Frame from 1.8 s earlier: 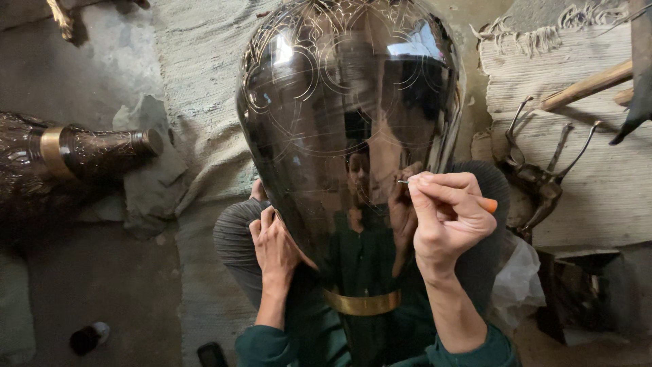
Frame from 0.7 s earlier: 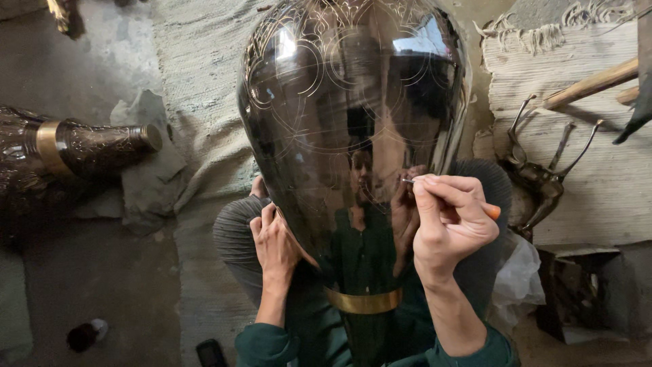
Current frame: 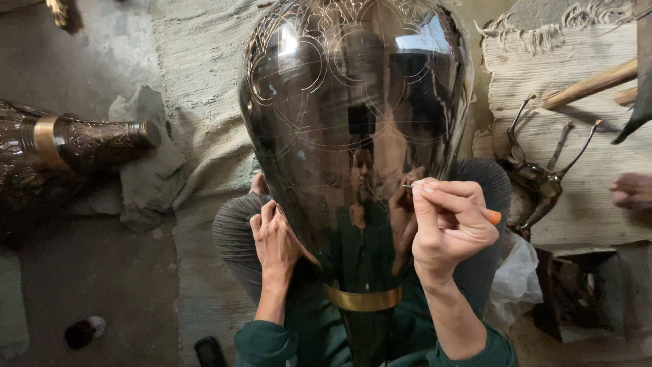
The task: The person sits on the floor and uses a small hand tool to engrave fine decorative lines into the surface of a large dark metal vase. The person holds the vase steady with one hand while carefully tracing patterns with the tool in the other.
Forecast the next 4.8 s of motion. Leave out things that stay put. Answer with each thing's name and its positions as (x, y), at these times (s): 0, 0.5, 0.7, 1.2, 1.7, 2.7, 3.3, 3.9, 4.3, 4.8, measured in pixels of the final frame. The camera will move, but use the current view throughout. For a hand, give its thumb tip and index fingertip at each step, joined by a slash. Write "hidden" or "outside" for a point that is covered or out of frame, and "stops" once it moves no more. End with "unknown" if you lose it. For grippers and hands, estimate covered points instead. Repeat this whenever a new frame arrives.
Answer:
large dark glossy vase with gold band: (356, 148) (357, 147) (357, 147) (357, 147) (359, 144) (356, 134) (358, 135) (360, 135) stops
orange-handled engraving tool: (452, 201) (446, 210) (442, 213) (437, 219) (481, 175) (487, 42) (403, 121) (401, 124) (403, 126) (406, 130)
left hand: (294, 221)/(292, 207) (295, 220)/(292, 205) (296, 220)/(293, 205) (295, 220)/(291, 205) (291, 214)/(283, 197) (295, 224)/(291, 223) (291, 212)/(288, 204) stops
right hand: (418, 184)/(426, 185) (410, 193)/(417, 197) (406, 199)/(412, 201) (399, 206)/(406, 208) (453, 174)/(452, 174) (474, 49)/(468, 34) (364, 137)/(359, 125) (367, 140)/(357, 138) (372, 139)/(361, 139) (370, 139)/(361, 144)

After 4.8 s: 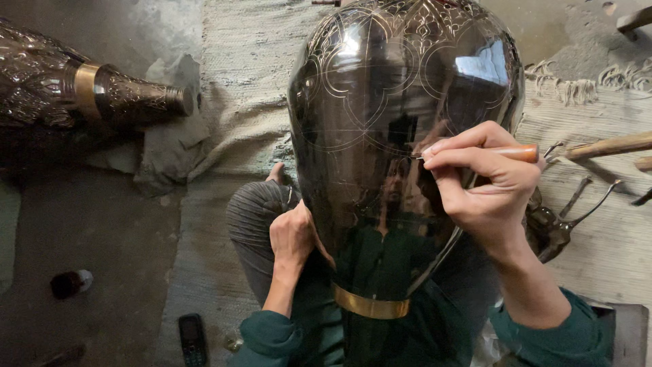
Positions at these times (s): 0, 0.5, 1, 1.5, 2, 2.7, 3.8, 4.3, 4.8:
orange-handled engraving tool: (479, 156) (481, 167) (480, 174) (477, 178) (478, 180) (479, 184) (474, 165) (485, 205) (480, 206)
right hand: (437, 157)/(431, 160) (437, 163)/(433, 168) (435, 169)/(432, 172) (433, 174)/(432, 179) (435, 180)/(431, 183) (437, 184)/(433, 188) (451, 189)/(438, 190) (440, 191)/(446, 196) (437, 188)/(445, 189)

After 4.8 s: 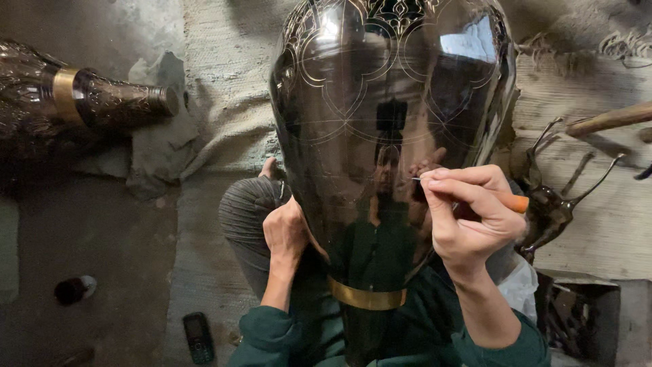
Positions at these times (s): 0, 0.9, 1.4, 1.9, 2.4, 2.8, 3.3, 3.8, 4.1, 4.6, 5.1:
orange-handled engraving tool: (472, 192) (471, 188) (472, 190) (473, 191) (475, 194) (478, 198) (480, 201) (481, 203) (481, 204) (513, 181) (515, 177)
right hand: (426, 175)/(433, 176) (424, 182)/(429, 186) (424, 183)/(431, 189) (427, 188)/(431, 194) (431, 192)/(432, 198) (436, 195)/(436, 203) (438, 198)/(439, 206) (438, 202)/(439, 208) (440, 204)/(441, 212) (485, 165)/(490, 166) (487, 157)/(494, 158)

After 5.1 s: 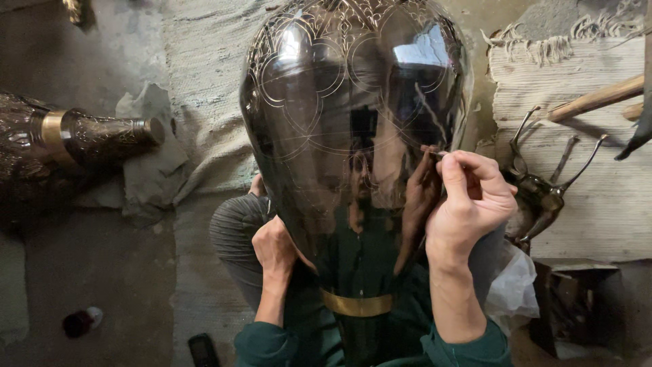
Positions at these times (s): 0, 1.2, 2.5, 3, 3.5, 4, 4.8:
orange-handled engraving tool: (477, 172) (475, 176) (470, 196) (466, 200) (464, 201) (464, 203) (462, 211)
right hand: (449, 155)/(455, 155) (439, 164)/(448, 165) (436, 183)/(443, 189) (430, 185)/(439, 189) (430, 186)/(436, 191) (429, 187)/(436, 190) (429, 191)/(436, 198)

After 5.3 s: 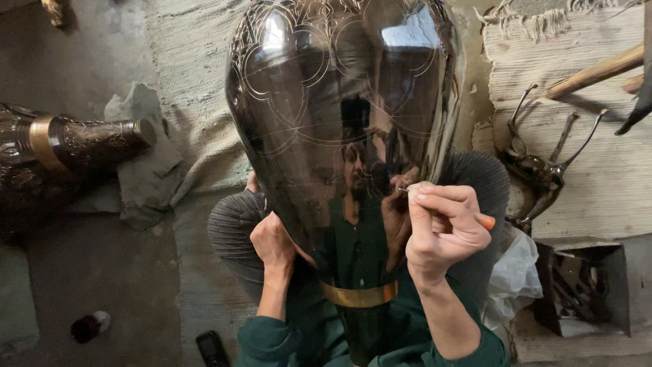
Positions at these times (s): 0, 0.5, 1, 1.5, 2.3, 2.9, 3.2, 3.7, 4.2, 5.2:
large dark glossy vase with gold band: (346, 140) (348, 139) (346, 138) (349, 141) (351, 137) (351, 132) (353, 124) stops
orange-handled engraving tool: (447, 206) (444, 212) (437, 216) (523, 85) (495, 41) (405, 121) (380, 116) (375, 118) (383, 123) (397, 148)
left hand: (286, 215)/(284, 218) (286, 215)/(284, 218) (286, 212)/(285, 214) (275, 213)/(261, 191) (294, 215)/(289, 212) (291, 212)/(281, 193) (290, 210)/(283, 192) stops
right hand: (414, 188)/(421, 191) (408, 194)/(414, 200) (400, 202)/(406, 206) (498, 91)/(493, 70) (472, 41)/(470, 64) (372, 137)/(368, 108) (354, 134)/(340, 129) (345, 136)/(333, 135) (350, 136)/(344, 143) (355, 154)/(354, 161)

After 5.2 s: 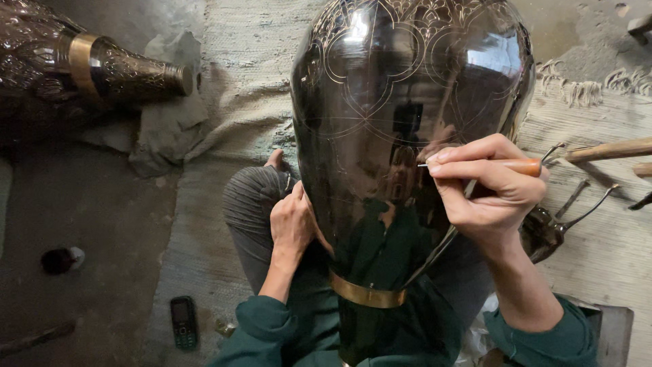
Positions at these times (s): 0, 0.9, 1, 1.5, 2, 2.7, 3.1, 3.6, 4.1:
orange-handled engraving tool: (482, 166) (479, 173) (480, 174) (482, 173) (485, 169) (482, 158) (487, 203) stops
right hand: (433, 162)/(437, 167) (430, 171)/(436, 175) (431, 172)/(436, 175) (439, 176)/(439, 177) (442, 175)/(442, 179) (454, 181)/(446, 184) (440, 188)/(447, 198) (443, 183)/(450, 193) (439, 190)/(449, 198)

